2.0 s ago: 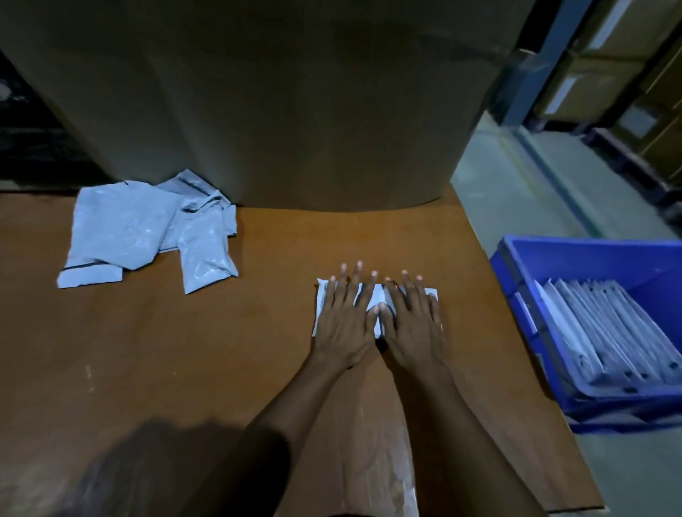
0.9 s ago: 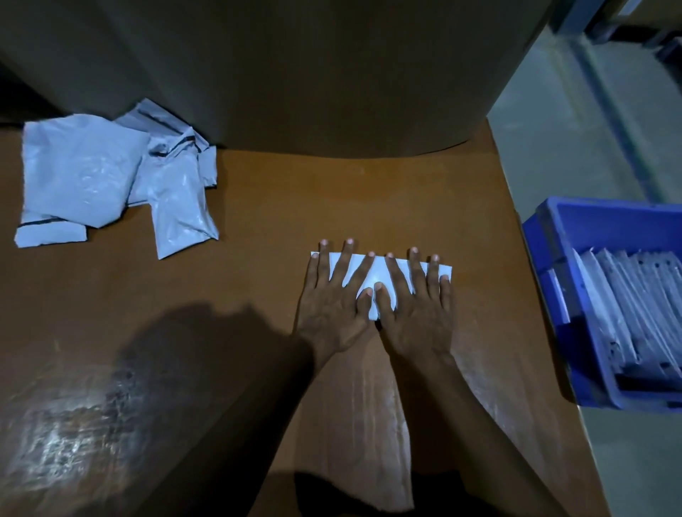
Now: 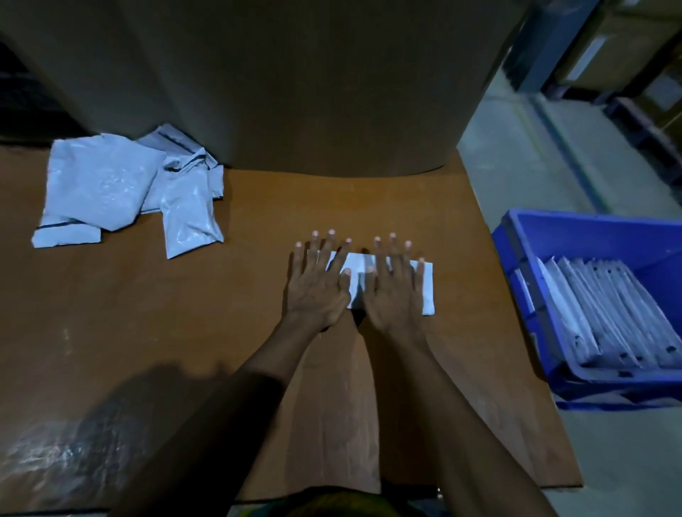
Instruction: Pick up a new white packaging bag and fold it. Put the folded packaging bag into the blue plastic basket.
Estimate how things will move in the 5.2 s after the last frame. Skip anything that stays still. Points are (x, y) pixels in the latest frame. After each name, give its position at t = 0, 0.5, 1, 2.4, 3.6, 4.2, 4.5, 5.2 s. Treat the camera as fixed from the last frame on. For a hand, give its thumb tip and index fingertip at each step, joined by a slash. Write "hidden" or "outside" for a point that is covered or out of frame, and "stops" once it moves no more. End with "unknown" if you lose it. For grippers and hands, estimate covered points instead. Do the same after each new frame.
white packaging bag: (364, 282) (369, 283) (367, 287) outside (671, 304) hidden hidden hidden
left hand: (346, 269)/(345, 238) (371, 282)/(373, 254) (370, 288)/(372, 259) (664, 231)/(674, 225) (634, 276)/(653, 265) (469, 238)/(477, 220) (239, 267)/(244, 241) (170, 237)/(169, 210)
right hand: (372, 269)/(380, 240) (389, 279)/(394, 255) (388, 283)/(393, 258) outside outside (537, 274)/(521, 255) (303, 260)/(287, 251) (213, 213)/(208, 194)

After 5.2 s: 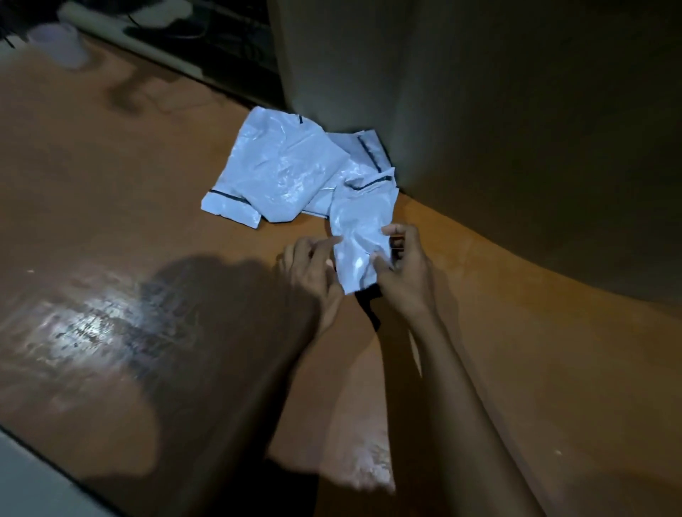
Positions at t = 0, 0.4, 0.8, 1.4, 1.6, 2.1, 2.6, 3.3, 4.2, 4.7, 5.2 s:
white packaging bag: (361, 230) (546, 395) (560, 432) (550, 416) (542, 422) (538, 419) (546, 424) (542, 420) outside outside outside
left hand: (328, 267)/(338, 236) (459, 374)/(493, 355) (541, 457)/(540, 410) (553, 424)/(551, 364) (531, 424)/(537, 370) (520, 427)/(528, 372) (527, 399)/(532, 355) (528, 403)/(534, 359) outside outside outside
right hand: (378, 255)/(385, 233) (606, 395)/(605, 382) (607, 461)/(599, 417) (556, 428)/(581, 399) (556, 437)/(583, 406) (548, 435)/(580, 407) (556, 422)/(576, 389) (541, 406)/(559, 372) outside outside outside

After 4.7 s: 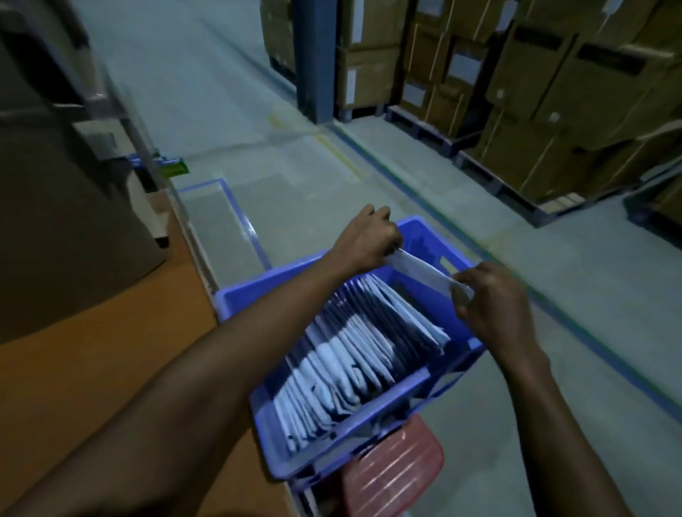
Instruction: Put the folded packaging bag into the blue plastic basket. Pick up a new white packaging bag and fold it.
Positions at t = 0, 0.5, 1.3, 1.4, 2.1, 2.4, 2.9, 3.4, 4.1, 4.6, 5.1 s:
white packaging bag: (424, 274) (410, 303) (409, 329) (406, 329) (405, 325) (406, 319) hidden hidden hidden hidden hidden
left hand: (378, 256)/(387, 252) (382, 290)/(388, 293) (379, 306)/(379, 314) (374, 311)/(377, 318) (385, 300)/(389, 303) (388, 295)/(391, 297) (294, 303)/(292, 283) outside outside outside outside
right hand: (462, 295)/(460, 292) (428, 312)/(434, 307) (401, 319)/(397, 335) (399, 329)/(397, 338) (393, 327)/(393, 330) (402, 319)/(401, 319) (359, 306)/(358, 294) outside outside outside outside

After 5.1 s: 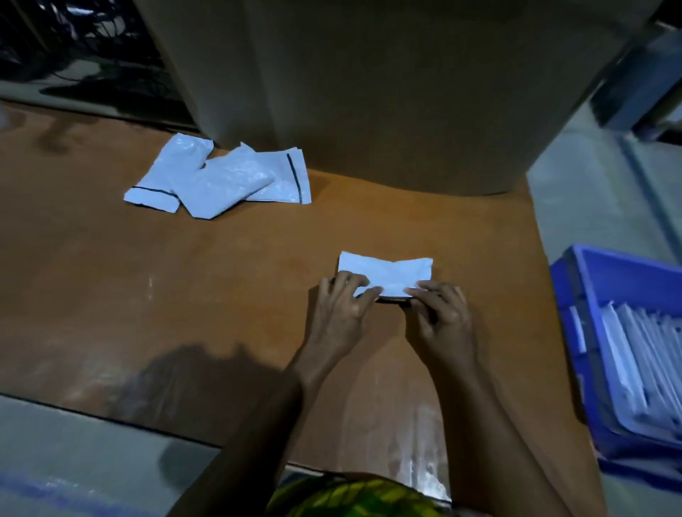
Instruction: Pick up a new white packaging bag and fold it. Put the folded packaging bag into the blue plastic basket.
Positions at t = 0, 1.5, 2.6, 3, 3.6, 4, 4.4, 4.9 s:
white packaging bag: (385, 276) (387, 278) (387, 284) (382, 282) (398, 287) (568, 276) outside outside
left hand: (364, 300)/(374, 289) (376, 279)/(374, 255) (372, 283)/(367, 258) (367, 282)/(367, 258) (374, 327)/(391, 278) (491, 268)/(515, 256) outside outside
right hand: (417, 299)/(411, 289) (390, 278)/(391, 257) (393, 279)/(393, 263) (385, 285)/(386, 268) (435, 318)/(418, 285) (587, 314)/(595, 287) outside outside

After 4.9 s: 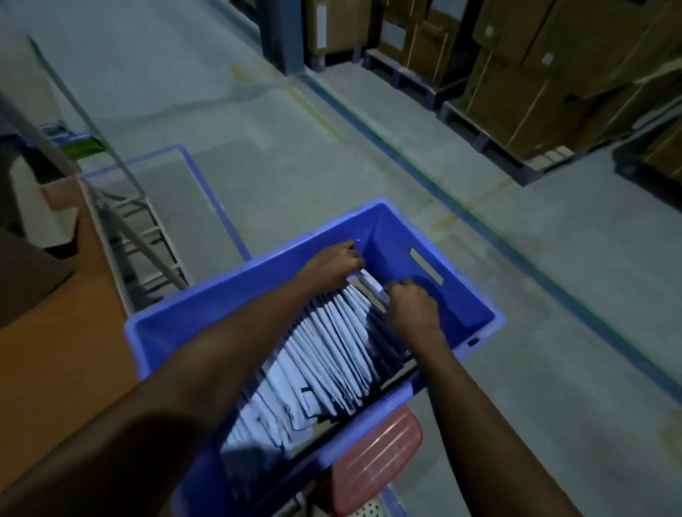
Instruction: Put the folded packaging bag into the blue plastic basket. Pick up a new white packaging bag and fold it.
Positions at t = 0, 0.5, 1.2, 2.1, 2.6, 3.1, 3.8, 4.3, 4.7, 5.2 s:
white packaging bag: (374, 288) (372, 296) (372, 304) hidden hidden hidden hidden hidden hidden hidden
left hand: (340, 278)/(348, 275) (348, 280)/(364, 278) (356, 285)/(353, 289) (100, 423)/(122, 386) outside outside outside outside outside outside
right hand: (395, 303)/(391, 289) (381, 311)/(382, 302) (380, 317)/(378, 303) (203, 417)/(197, 390) outside outside outside outside outside outside

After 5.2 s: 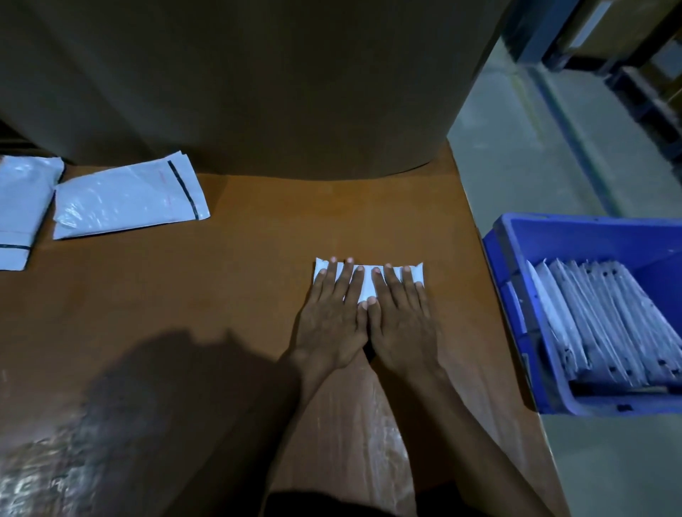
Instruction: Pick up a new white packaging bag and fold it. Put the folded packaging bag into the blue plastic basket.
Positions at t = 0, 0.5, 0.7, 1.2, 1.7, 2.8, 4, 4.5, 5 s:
white packaging bag: (368, 291) (366, 293) (366, 297) (364, 298) (364, 300) (367, 304) (631, 321) outside outside
left hand: (360, 301)/(355, 270) (363, 296)/(360, 263) (361, 297)/(360, 262) (322, 290)/(317, 257) (354, 300)/(355, 267) (353, 289)/(339, 251) (575, 248)/(579, 250) (666, 269)/outside (637, 280)/(634, 281)
right hand: (378, 300)/(381, 271) (375, 295)/(375, 265) (373, 295)/(375, 267) (345, 297)/(346, 267) (375, 300)/(376, 275) (375, 298)/(386, 261) (638, 329)/(645, 314) outside outside

